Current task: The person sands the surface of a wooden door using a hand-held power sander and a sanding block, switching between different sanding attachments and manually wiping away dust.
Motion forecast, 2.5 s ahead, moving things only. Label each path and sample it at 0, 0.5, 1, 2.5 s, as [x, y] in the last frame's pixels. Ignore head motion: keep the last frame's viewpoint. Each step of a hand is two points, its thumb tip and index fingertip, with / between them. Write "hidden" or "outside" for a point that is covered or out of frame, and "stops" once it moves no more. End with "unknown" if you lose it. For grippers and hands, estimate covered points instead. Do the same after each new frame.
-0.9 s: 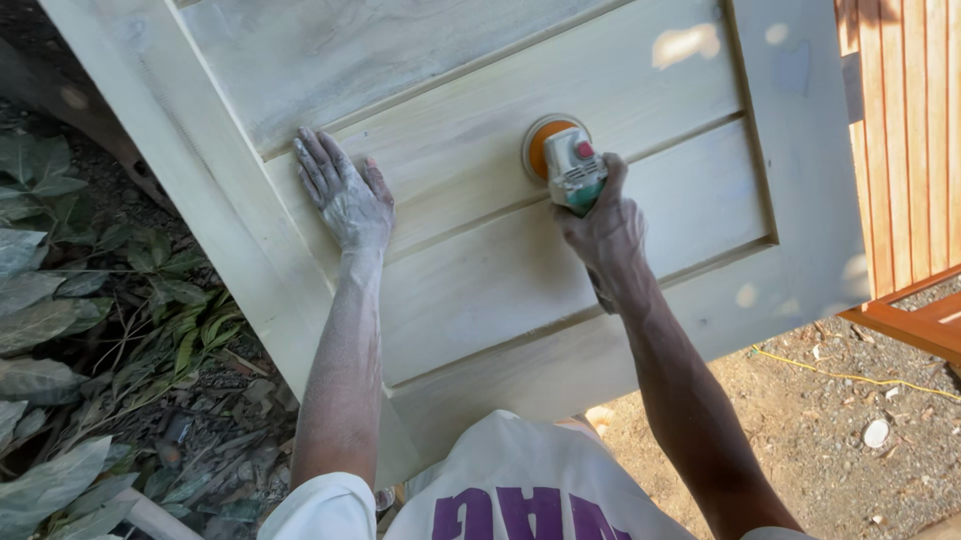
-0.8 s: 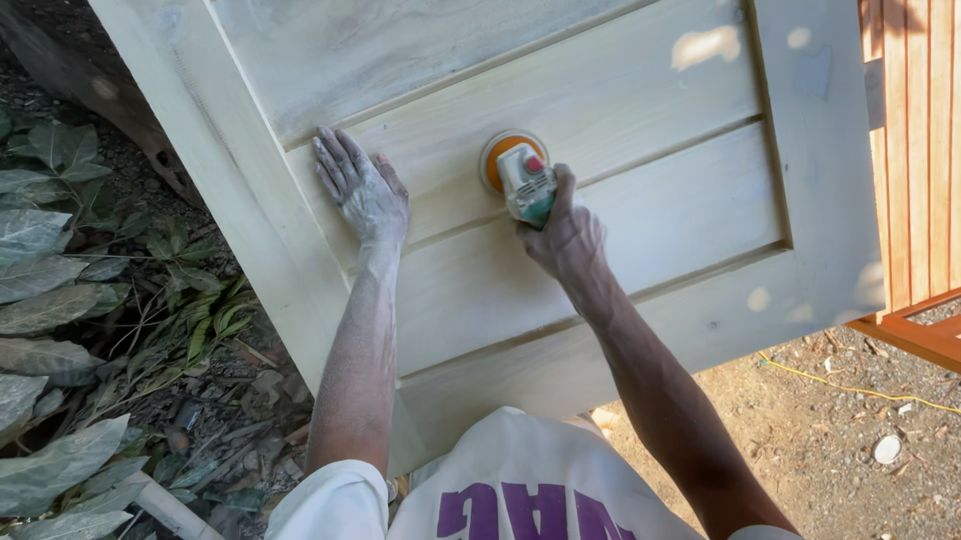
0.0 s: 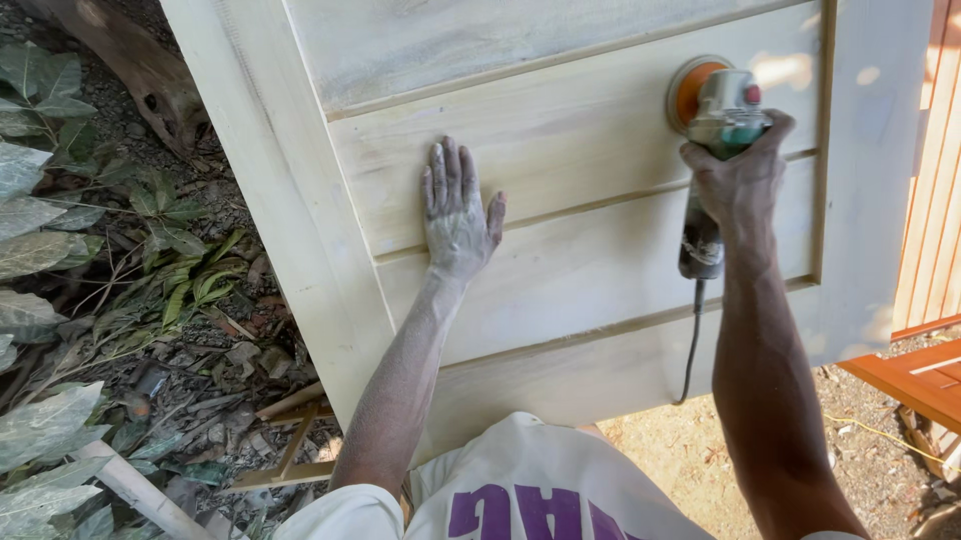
power sander with orange disc: [725, 125] [509, 150] [768, 106] outside
left hand: [499, 193]/[456, 146] [425, 163]/[372, 127] [552, 165]/[502, 113] [474, 104]/[458, 92]
right hand: [690, 153]/[761, 118] [511, 185]/[548, 118] [731, 140]/[808, 96] [524, 51]/outside

